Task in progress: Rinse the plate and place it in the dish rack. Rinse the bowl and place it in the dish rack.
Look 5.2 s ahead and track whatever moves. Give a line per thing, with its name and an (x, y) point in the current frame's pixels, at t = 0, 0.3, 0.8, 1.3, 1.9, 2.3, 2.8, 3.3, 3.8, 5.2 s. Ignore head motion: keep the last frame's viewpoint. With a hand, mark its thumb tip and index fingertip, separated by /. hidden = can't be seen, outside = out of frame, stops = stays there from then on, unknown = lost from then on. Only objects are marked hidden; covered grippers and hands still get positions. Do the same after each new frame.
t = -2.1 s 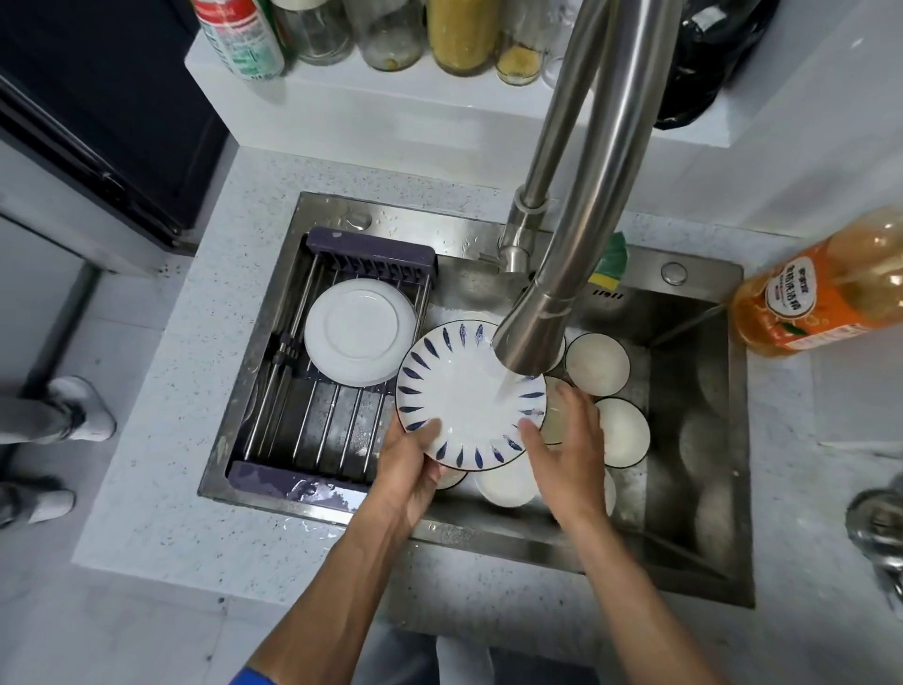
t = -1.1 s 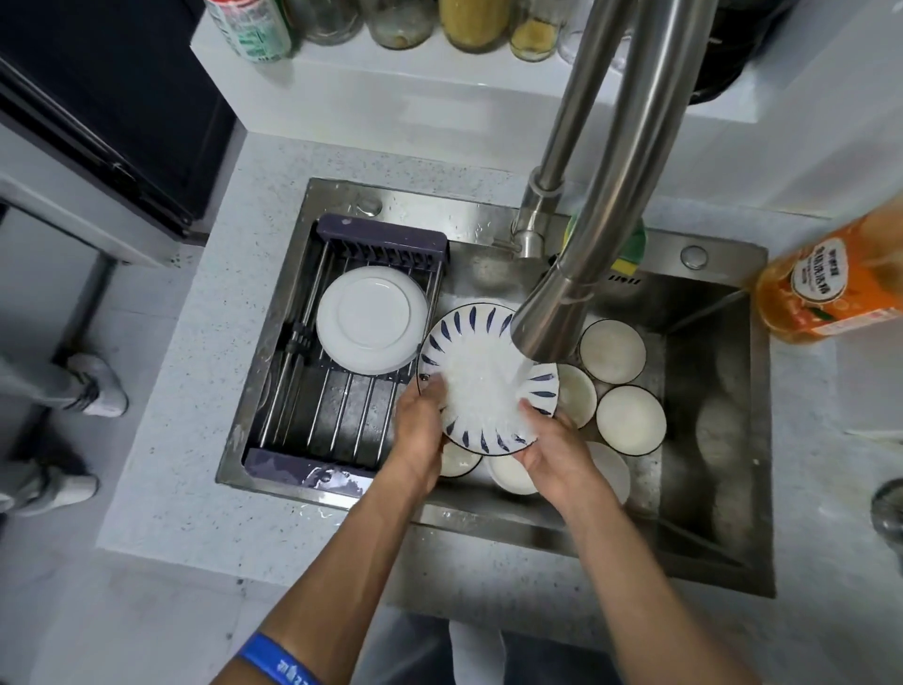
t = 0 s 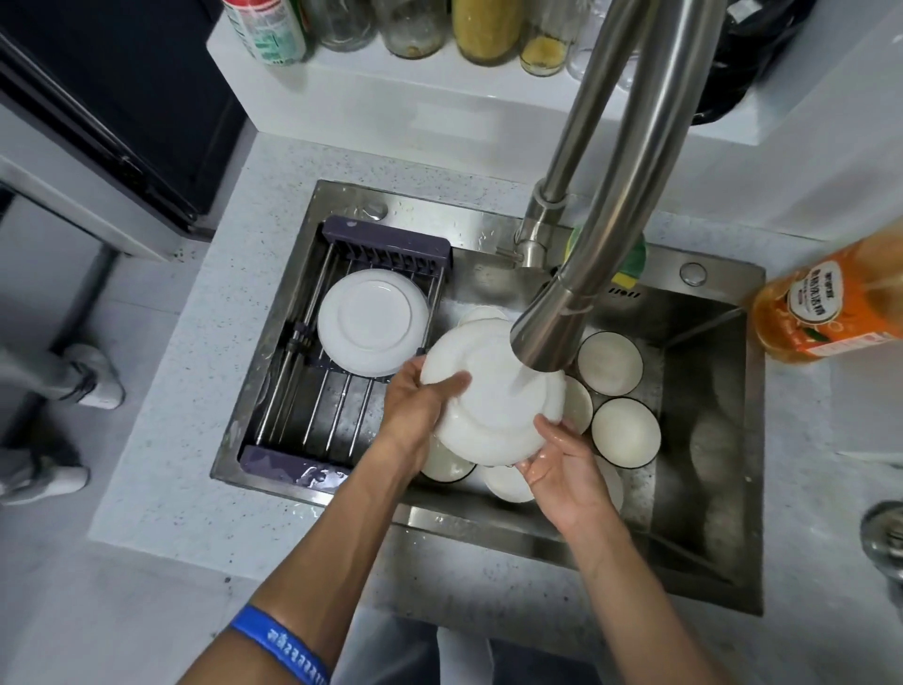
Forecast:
white plate with blue petal pattern: (492, 391) (455, 389) (338, 383) (362, 324) (373, 317) (374, 333) (371, 319) (369, 322) (376, 315) (380, 321)
left hand: (468, 382)/(444, 367) (446, 426)/(423, 411) (320, 389)/(314, 384) (351, 340)/(336, 341) (346, 340)/(336, 337) (344, 369)/(345, 356) (367, 351)/(330, 348) (368, 362)/(344, 351) (374, 320)/(347, 352) (404, 373)/(411, 364)
right hand: (525, 420)/(522, 399) (467, 414)/(469, 399) (378, 371)/(392, 343) (391, 295)/(399, 274) (391, 289)/(397, 279) (388, 294)/(403, 285) (405, 317)/(402, 285) (404, 329)/(414, 303) (422, 365)/(431, 343) (458, 464)/(456, 461)

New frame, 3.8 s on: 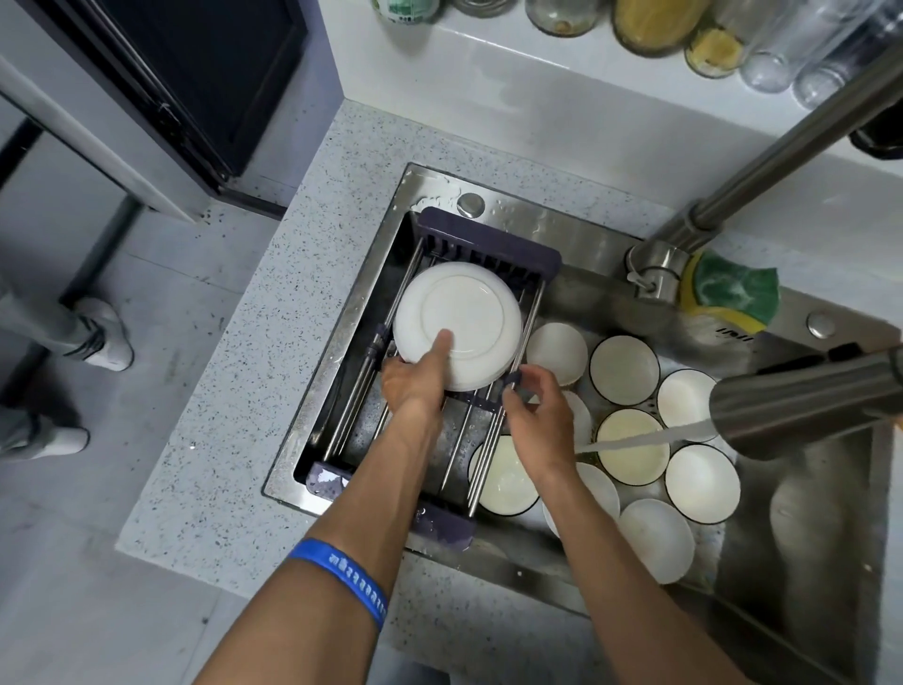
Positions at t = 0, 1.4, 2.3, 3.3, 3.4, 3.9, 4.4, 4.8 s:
white plate with blue petal pattern: (457, 325) (474, 337) stops
white bowl with black rim: (505, 476) (511, 471) (628, 459) (602, 437) (602, 443) (625, 458) (640, 453) (588, 451)
left hand: (459, 332)/(414, 359) (494, 400)/(507, 392) (596, 402)/(606, 421) (595, 454)/(579, 412) (579, 454)/(584, 418) (591, 417)/(612, 425) (609, 401)/(617, 408) (598, 430)/(605, 424)
right hand: (507, 389)/(518, 365) (523, 500)/(520, 495) (656, 458)/(654, 473) (632, 463)/(630, 411) (634, 458)/(639, 411) (617, 486)/(609, 485) (677, 452)/(655, 442) (615, 439)/(597, 443)

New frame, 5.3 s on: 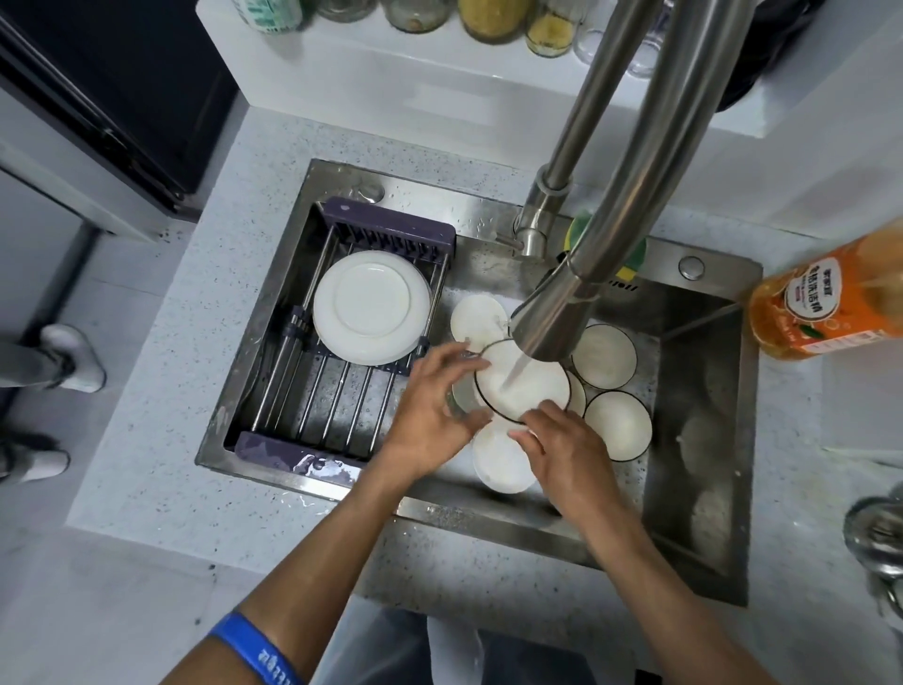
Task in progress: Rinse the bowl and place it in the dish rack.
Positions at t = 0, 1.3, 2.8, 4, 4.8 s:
left hand: (488, 403)/(489, 368) (472, 378)/(478, 371) (482, 346)/(500, 362) (473, 374)/(483, 375) (474, 378)/(500, 375)
right hand: (510, 433)/(525, 437) (492, 426)/(502, 428) (525, 369)/(520, 386) (517, 404)/(515, 377) (533, 397)/(524, 374)

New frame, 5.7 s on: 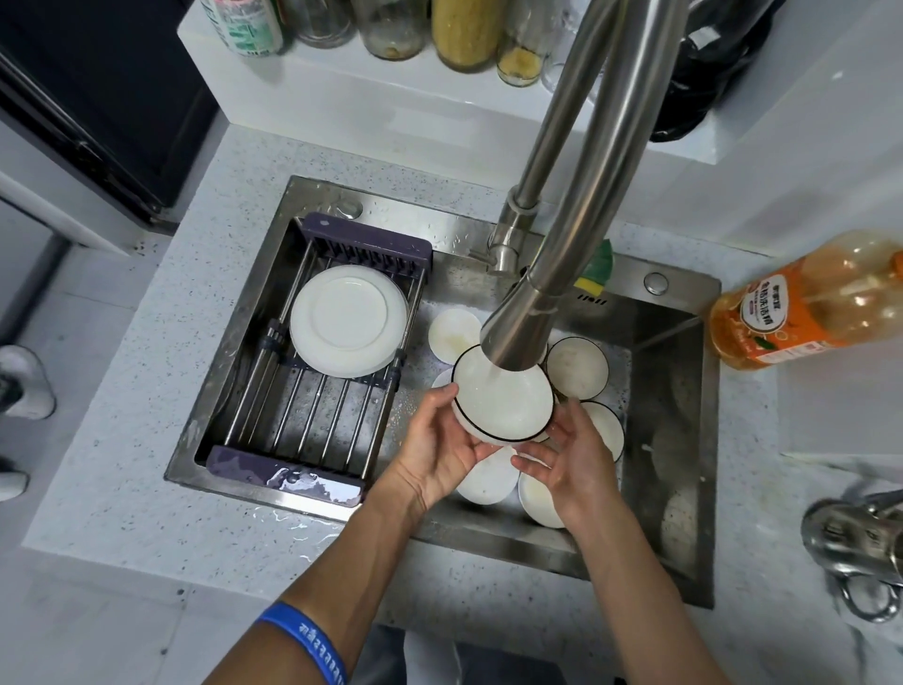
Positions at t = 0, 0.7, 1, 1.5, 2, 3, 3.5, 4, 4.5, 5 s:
white bowl with black rim: (502, 395) (392, 397) (329, 413) (310, 412) stops
white bowl with logo on its base: (487, 475) (487, 475) (487, 475) (487, 475) (487, 475) (460, 445) (480, 406) (479, 392) (499, 390) (500, 408)
left hand: (468, 384)/(489, 380) (412, 441)/(365, 359) (352, 449)/(314, 381) (359, 413)/(334, 377) (435, 419)/(445, 407) (428, 437)/(437, 426) (467, 366)/(467, 365) (455, 369)/(486, 374) (448, 376)/(469, 373) (487, 370)/(495, 379)
right hand: (561, 399)/(530, 406) (503, 433)/(492, 436) (488, 447)/(478, 449) (484, 454)/(477, 456) (526, 448)/(518, 436) (469, 441)/(472, 446) (504, 389)/(489, 380) (460, 447)/(447, 430) (488, 459)/(470, 433) (495, 401)/(492, 386)

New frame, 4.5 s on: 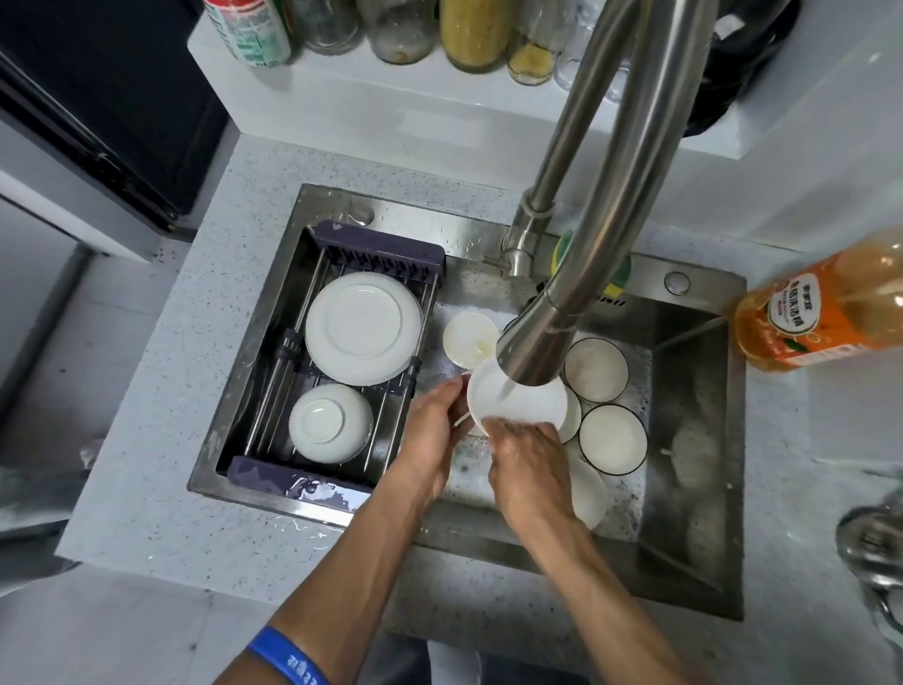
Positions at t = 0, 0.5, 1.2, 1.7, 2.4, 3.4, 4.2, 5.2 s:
white bowl with logo on its base: (516, 400) (518, 418) (466, 411) (511, 395) (511, 399) (496, 392) (523, 403) (488, 410)
left hand: (465, 385)/(486, 382) (504, 379)/(513, 388) (464, 393)/(472, 384) (474, 427)/(478, 383) (477, 403)/(495, 387) (445, 388)/(463, 388) (520, 388)/(510, 376) (496, 425)/(504, 402)
right hand: (507, 469)/(488, 442) (513, 411)/(510, 395) (498, 398)/(483, 400) (505, 445)/(515, 449) (517, 466)/(520, 461) (493, 450)/(499, 445) (537, 401)/(518, 402) (516, 402)/(512, 382)

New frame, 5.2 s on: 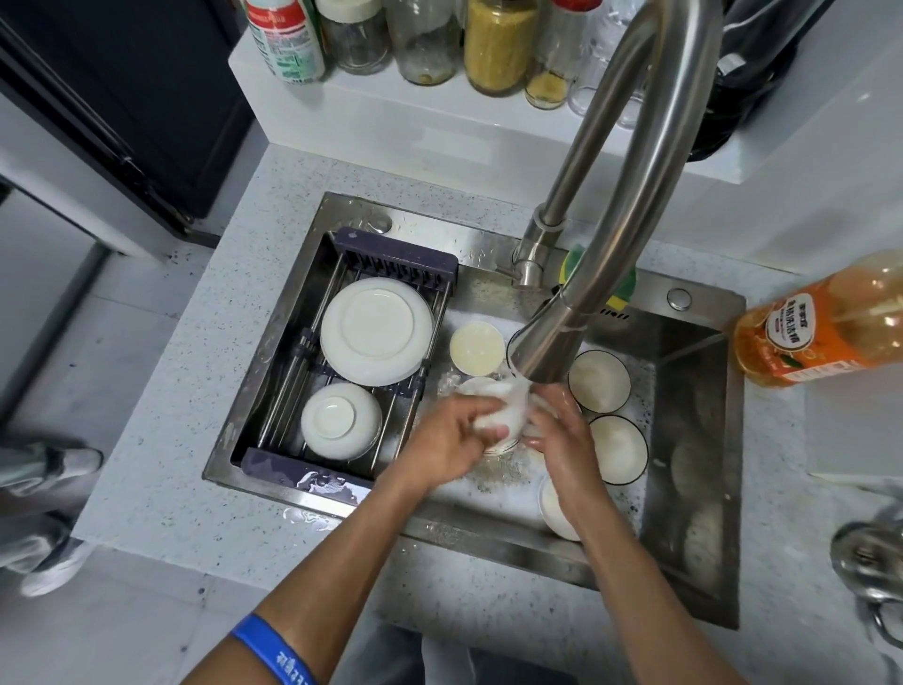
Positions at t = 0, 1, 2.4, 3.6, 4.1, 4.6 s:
white bowl with logo on its base: (497, 411) (507, 397) (496, 399) (382, 318) (374, 322) (374, 322)
left hand: (504, 425)/(512, 404) (472, 401)/(482, 391) (473, 391)/(472, 385) (388, 320)/(367, 287) (435, 383)/(439, 360) (426, 402)/(440, 391)
right hand: (524, 403)/(520, 385) (506, 462)/(510, 456) (495, 425)/(494, 420) (494, 456)/(492, 454) (479, 462)/(479, 447) (494, 440)/(488, 438)

